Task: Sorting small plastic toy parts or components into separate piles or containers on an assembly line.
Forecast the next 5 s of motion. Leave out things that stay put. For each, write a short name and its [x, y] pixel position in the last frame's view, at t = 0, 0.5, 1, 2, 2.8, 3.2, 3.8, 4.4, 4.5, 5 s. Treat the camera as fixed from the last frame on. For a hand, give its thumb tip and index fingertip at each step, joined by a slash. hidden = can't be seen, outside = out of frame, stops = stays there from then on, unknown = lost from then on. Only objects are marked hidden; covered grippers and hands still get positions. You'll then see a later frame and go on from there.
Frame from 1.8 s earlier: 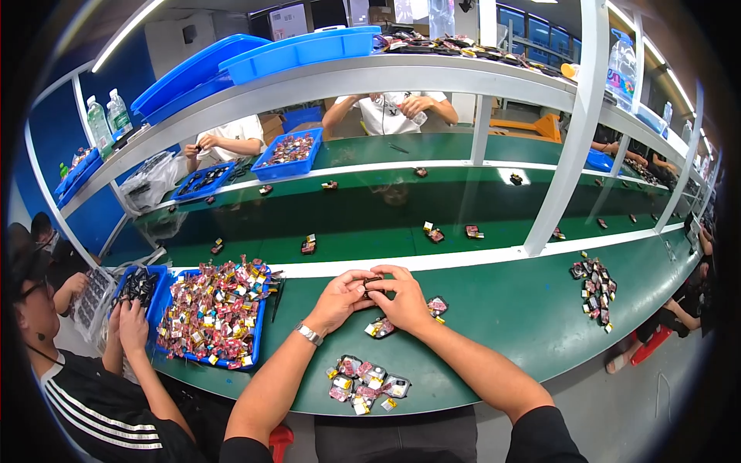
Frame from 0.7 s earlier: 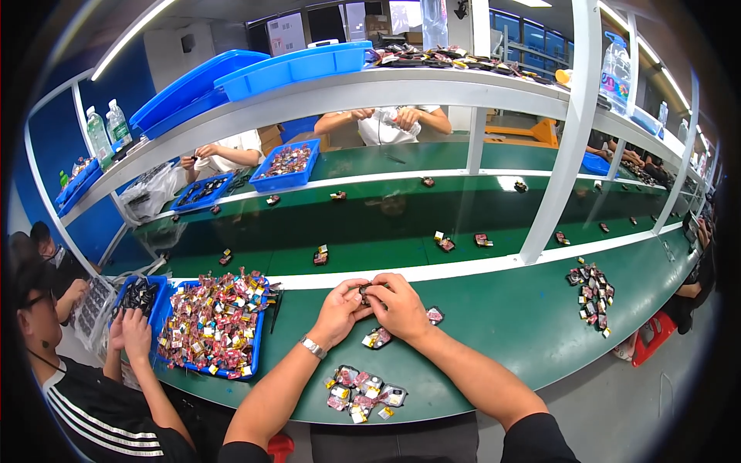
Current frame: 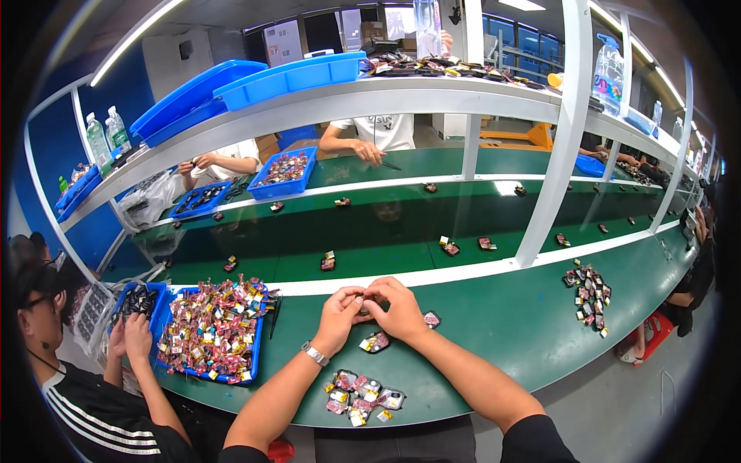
black plastic shell with circuit board: [368, 301] [394, 260] [448, 254] stops
black plastic shell with circuit board: [449, 245] [449, 245] [460, 246] [368, 306] [370, 304] [371, 304] [372, 304] [367, 306] [369, 305] [361, 304]
left hand: [361, 299]/[365, 292] [363, 297]/[363, 285] [366, 298]/[369, 289] [364, 301]/[371, 292] [370, 312]/[373, 293] [371, 316]/[373, 295] [367, 308]/[371, 295] [366, 307]/[370, 296] stops
right hand: [370, 301]/[370, 292] [398, 255]/[405, 251] [463, 247]/[472, 244] [378, 308]/[377, 303] [379, 314]/[378, 309] [378, 313]/[378, 308] [374, 314]/[374, 308] [372, 314]/[368, 305] [372, 314]/[368, 305] [377, 307]/[374, 300]

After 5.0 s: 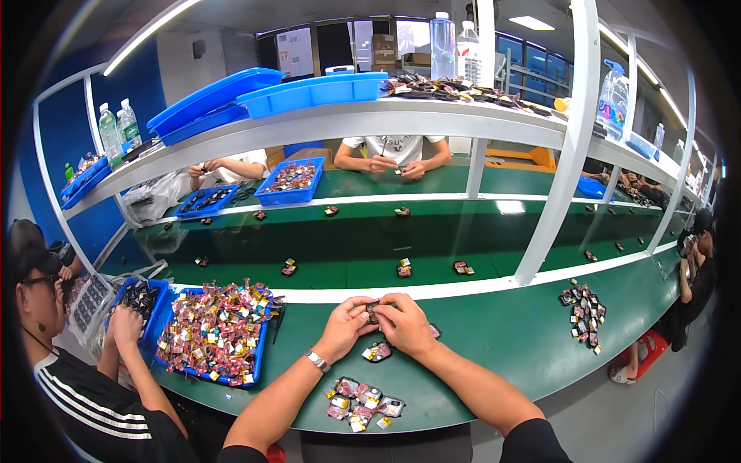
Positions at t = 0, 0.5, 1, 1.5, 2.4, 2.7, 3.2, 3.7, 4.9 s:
black plastic shell with circuit board: [373, 313] [365, 316] [376, 321] [379, 318] [387, 274] stops
black plastic shell with circuit board: [404, 269] [404, 269] [404, 269] [404, 269] [426, 268] [372, 326] [373, 320] [374, 318] [376, 314]
right hand: [380, 318]/[378, 310] [377, 316]/[377, 309] [380, 314]/[380, 309] [380, 314]/[382, 307] [422, 278]/[437, 262] [390, 334]/[380, 301] [386, 328]/[381, 318] [383, 326]/[381, 321] [380, 322]/[377, 316]

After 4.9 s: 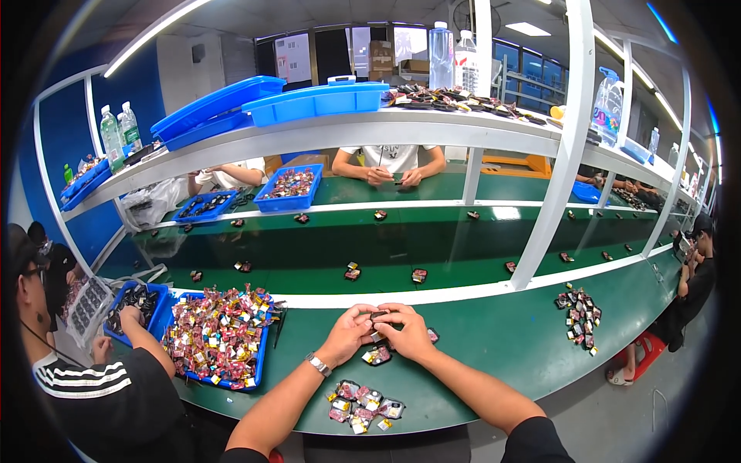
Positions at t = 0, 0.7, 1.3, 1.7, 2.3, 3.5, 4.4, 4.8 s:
black plastic shell with circuit board: [377, 318] [377, 318] [381, 315] [377, 319] [381, 322] [366, 285] stops
black plastic shell with circuit board: [352, 272] [352, 272] [352, 272] [352, 272] [352, 272] [395, 269] [374, 316] [372, 314]
left hand: [372, 321]/[376, 311] [370, 323]/[373, 313] [368, 320]/[370, 310] [368, 321]/[370, 310] [370, 319]/[371, 312] [347, 300]/[350, 296] [365, 319]/[369, 304] [367, 322]/[369, 307]
right hand: [379, 326]/[377, 321] [378, 327]/[376, 320] [374, 329]/[371, 320] [378, 325]/[377, 317] [377, 322]/[377, 315] [392, 278]/[405, 261] [376, 322]/[376, 312] [382, 322]/[378, 312]

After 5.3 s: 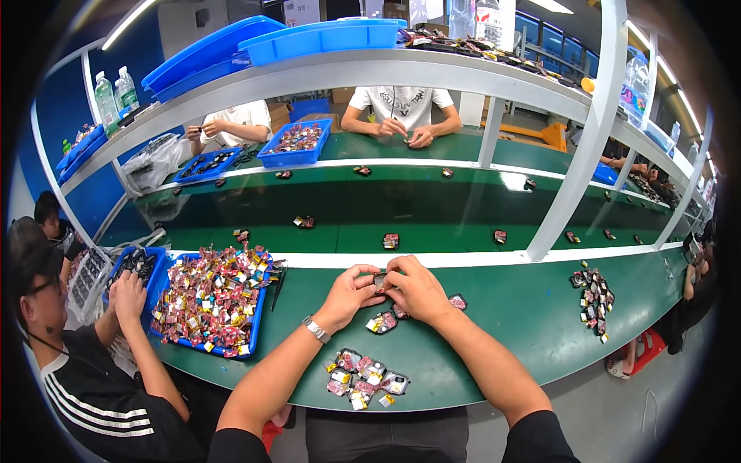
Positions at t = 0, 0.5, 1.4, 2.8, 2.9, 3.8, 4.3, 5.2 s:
black plastic shell with circuit board: [381, 281] [383, 281] [386, 282] [383, 280] [382, 280] [392, 283] [402, 259] [454, 228]
black plastic shell with circuit board: [303, 221] [303, 221] [303, 221] [303, 221] [303, 221] [303, 221] [303, 221] [376, 229]
left hand: [375, 288]/[381, 272] [377, 290]/[384, 271] [374, 285]/[381, 272] [372, 280]/[377, 268] [373, 280]/[377, 268] [376, 281]/[380, 273] [370, 276]/[370, 261] [347, 266]/[346, 263]
right hand: [390, 291]/[391, 285] [387, 290]/[386, 284] [384, 290]/[382, 284] [382, 283]/[383, 276] [382, 283]/[383, 276] [385, 279]/[387, 272] [394, 254]/[401, 249] [376, 232]/[378, 225]

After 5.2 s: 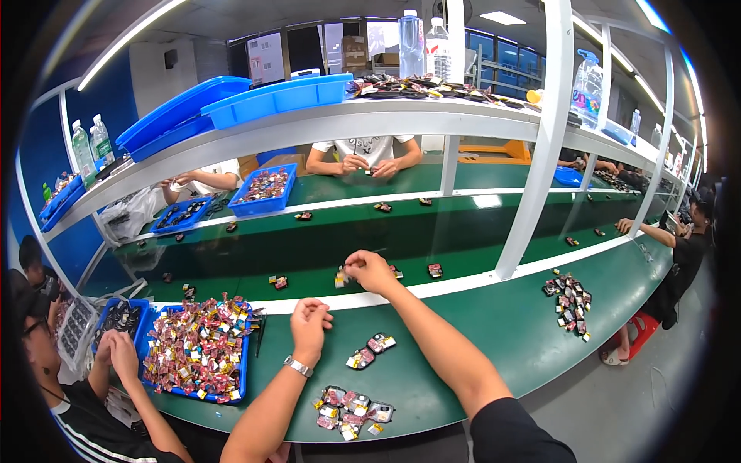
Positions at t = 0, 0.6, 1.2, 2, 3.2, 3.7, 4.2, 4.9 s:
black plastic shell with circuit board: [344, 274] [351, 322] [352, 324] [351, 323] [356, 320] stops
left hand: [324, 307]/[323, 305] [354, 323]/[357, 304] [354, 327]/[357, 311] [351, 323]/[355, 311] stops
right hand: [349, 272]/[350, 265] [364, 320]/[360, 313] [365, 330]/[363, 326] [363, 328]/[361, 324] [361, 325]/[355, 318] stops

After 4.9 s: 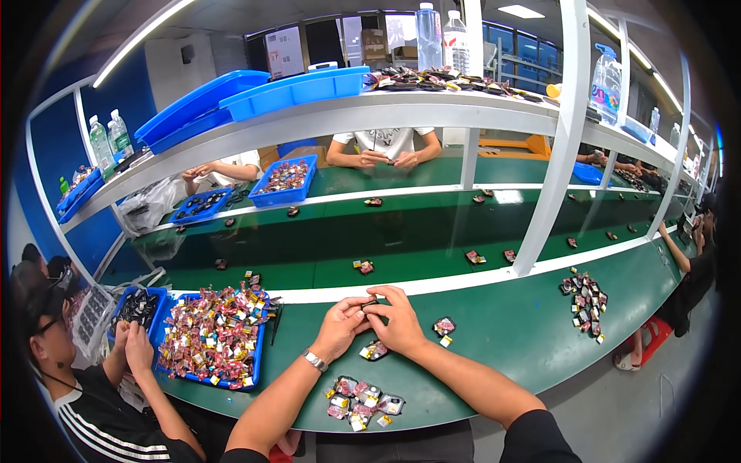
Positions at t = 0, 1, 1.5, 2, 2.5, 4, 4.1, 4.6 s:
black plastic shell with circuit board: [369, 307] [366, 307] [365, 310] [366, 311] [365, 311] [460, 261] stops
black plastic shell with circuit board: [364, 266] [364, 266] [364, 266] [364, 266] [364, 266] [418, 264] [417, 266] [349, 330]
right hand: [371, 316]/[367, 309] [371, 319]/[366, 309] [374, 314]/[369, 305] [374, 311]/[373, 304] [371, 313]/[372, 305] [420, 265]/[433, 251] [415, 269]/[428, 252] [386, 324]/[374, 303]

